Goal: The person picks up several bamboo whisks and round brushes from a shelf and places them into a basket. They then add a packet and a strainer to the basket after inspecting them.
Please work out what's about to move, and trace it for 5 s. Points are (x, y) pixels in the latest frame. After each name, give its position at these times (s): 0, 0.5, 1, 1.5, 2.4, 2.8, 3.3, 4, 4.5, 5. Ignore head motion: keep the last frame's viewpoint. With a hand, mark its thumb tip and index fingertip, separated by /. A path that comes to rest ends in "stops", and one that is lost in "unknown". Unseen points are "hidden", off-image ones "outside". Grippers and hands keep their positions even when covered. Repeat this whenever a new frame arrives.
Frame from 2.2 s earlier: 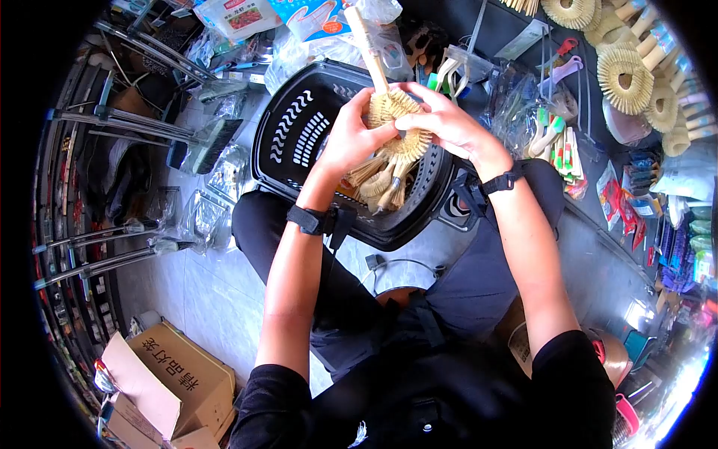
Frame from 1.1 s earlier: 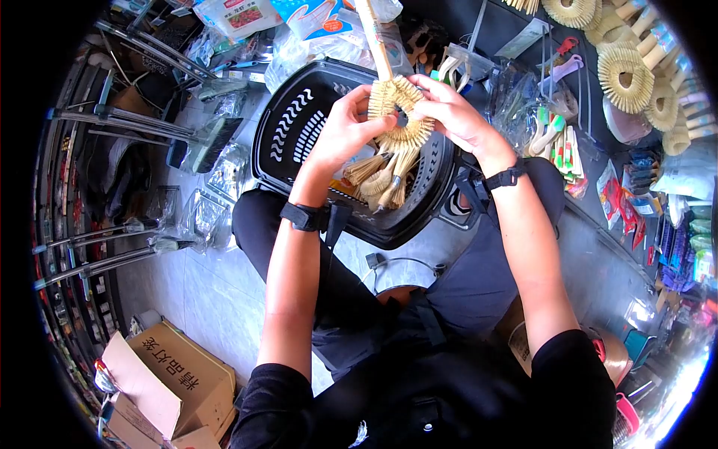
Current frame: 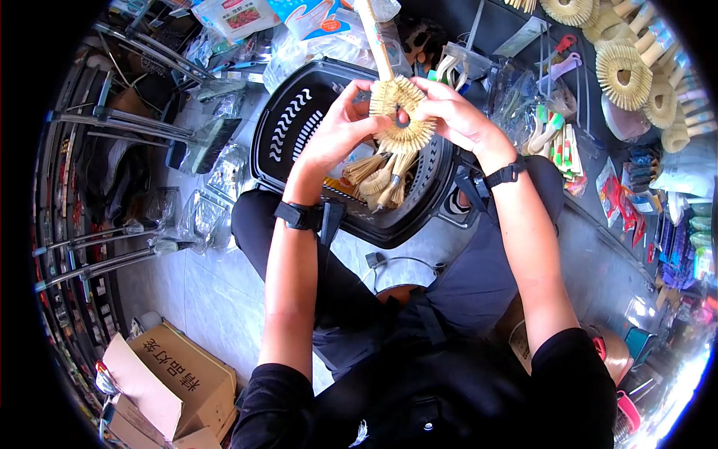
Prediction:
round bristle brush with wooden handle: (397, 99) (392, 101) (391, 99) (392, 91) (392, 92) (395, 89) (395, 86) (394, 105) (393, 114) (392, 117)
left hand: (390, 120)/(385, 96) (393, 121)/(390, 89) (388, 120)/(388, 85) (382, 115)/(380, 84) (381, 113)/(378, 87) (377, 111)/(376, 91) (372, 106)/(374, 93) (390, 108)/(395, 91) (387, 114)/(395, 93) (386, 118)/(391, 114)
right hand: (416, 110)/(393, 91) (409, 111)/(390, 91) (413, 108)/(389, 88) (414, 103)/(391, 86) (415, 98)/(397, 79) (418, 95)/(402, 81) (419, 96)/(408, 82) (400, 107)/(392, 98) (402, 100)/(395, 97) (403, 105)/(396, 102)

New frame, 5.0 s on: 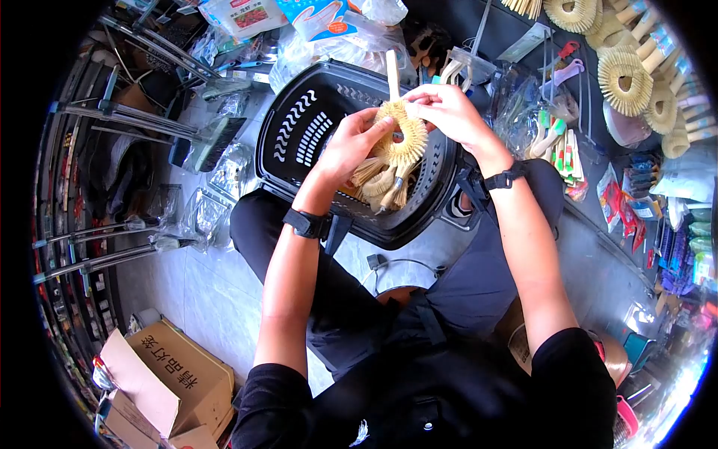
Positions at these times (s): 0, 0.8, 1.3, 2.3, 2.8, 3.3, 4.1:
round bristle brush with wooden handle: (398, 119) (398, 181) (393, 174) (383, 171) stops
left hand: (392, 120)/(397, 116) (399, 169)/(391, 169) (399, 184)/(387, 179) (386, 167)/(382, 157) (399, 145)/(399, 135) (396, 122)/(396, 104) outside
right hand: (409, 108)/(402, 105) (401, 177)/(395, 157) (404, 177)/(399, 168) (393, 170)/(387, 162) (407, 150)/(403, 141) outside outside

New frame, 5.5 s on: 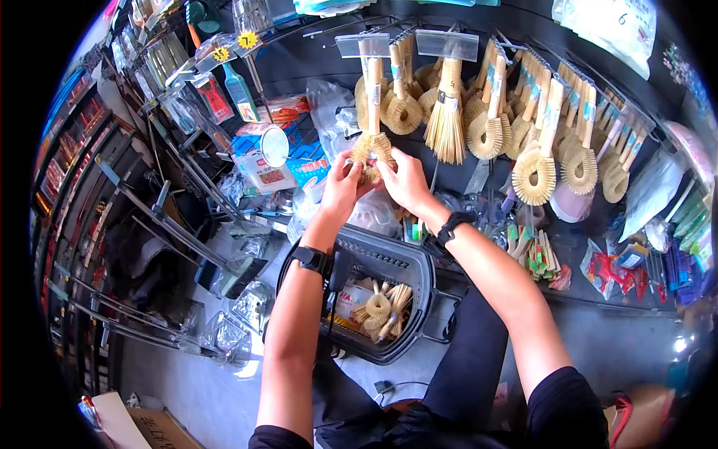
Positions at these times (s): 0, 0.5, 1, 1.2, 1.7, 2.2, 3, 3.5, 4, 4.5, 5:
round bristle brush with wooden handle: (372, 144) (364, 148) (356, 161) (358, 188) (376, 246) (383, 249) (374, 247) (376, 248) (375, 246) (382, 250) (362, 259)
left hand: (358, 161)/(362, 152) (347, 168)/(350, 159) (342, 177)/(343, 166) (344, 207)/(349, 197) (367, 244)/(372, 239) (381, 259)/(376, 243) (370, 248)/(367, 237) (367, 247)/(367, 242) (361, 243)/(368, 239) (369, 250)/(370, 236) (341, 244)/(366, 229)
right hand: (380, 161)/(380, 157) (368, 169)/(366, 169) (348, 146)/(347, 141) (359, 181)/(353, 177) (380, 238)/(376, 236) (389, 240)/(387, 231) (381, 243)/(379, 244) (378, 245)/(379, 242) (379, 242)/(379, 243) (375, 260)/(386, 248) (370, 265)/(376, 240)

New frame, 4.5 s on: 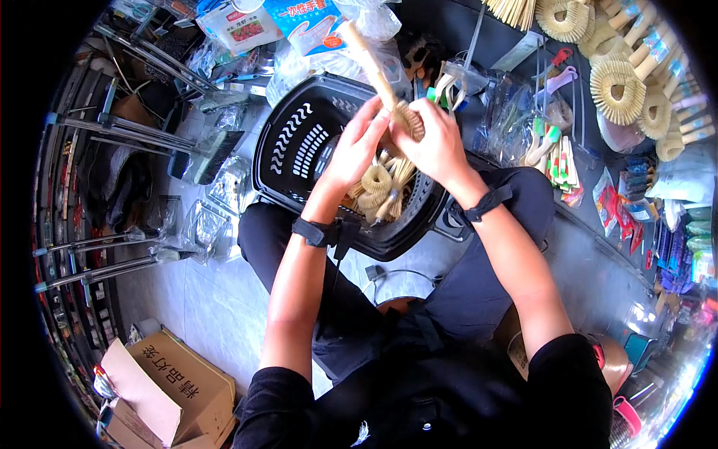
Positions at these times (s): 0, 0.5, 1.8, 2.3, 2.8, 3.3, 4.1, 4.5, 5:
round bristle brush with wooden handle: (402, 116) (374, 127) (400, 112) (381, 126) (389, 140) (384, 190) (401, 177) (382, 187) (398, 202)
left hand: (386, 115)/(386, 95) (346, 103)/(383, 84) (379, 117)/(379, 117) (378, 123)/(386, 119) (381, 126)/(388, 127) (389, 172)/(380, 184) (404, 205)/(403, 190) (403, 197)/(405, 183) (401, 198)/(406, 191)
right hand: (394, 129)/(411, 115) (389, 137)/(401, 101) (412, 111)/(415, 101) (378, 168)/(379, 138) (396, 130)/(398, 132) (389, 184)/(397, 189) (402, 194)/(402, 193) (418, 173)/(415, 167) unknown

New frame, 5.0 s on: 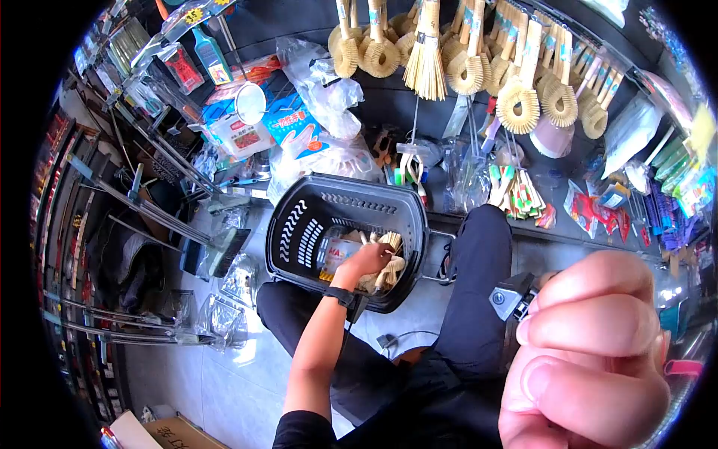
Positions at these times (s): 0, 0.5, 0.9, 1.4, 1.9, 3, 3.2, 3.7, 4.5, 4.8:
white packet of mothproof tablets: (606, 9) (606, 9) (606, 9) (606, 9) hidden hidden (600, 22) (368, 141) (361, 182) (362, 182)
left hand: (389, 257)/(392, 253) (383, 243)/(386, 238) (337, 221)/(344, 209) (142, 197)/(152, 185) outside outside (592, 43)/(582, 35) (370, 183)/(367, 193) (351, 197)/(356, 198) (363, 200)/(365, 197)
right hand: (534, 386)/(542, 392) (597, 416)/(628, 434) (635, 90)/(636, 56) unknown

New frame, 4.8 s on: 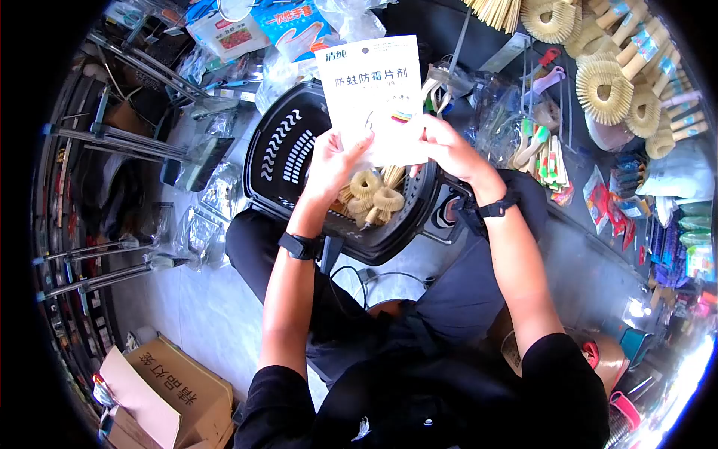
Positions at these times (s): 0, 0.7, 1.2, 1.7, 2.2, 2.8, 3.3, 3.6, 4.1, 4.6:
white packet of mothproof tablets: (372, 103) (388, 102) (387, 101) (377, 98) (359, 122) (364, 122) (366, 117) (368, 116) stops
left hand: (371, 137)/(373, 132) (376, 135)/(385, 126) (349, 121)/(363, 117) (388, 140)/(383, 115) (352, 131)/(361, 123) (347, 127)/(361, 121) (341, 120)/(356, 122) stops
right hand: (411, 143)/(407, 139) (372, 174)/(366, 132) (406, 122)/(402, 115) (392, 140)/(392, 119) (397, 126)/(397, 130) (401, 127)/(395, 127) (407, 123)/(403, 128) (406, 123)/(398, 127) (410, 119)/(403, 118) (410, 118)/(401, 119)

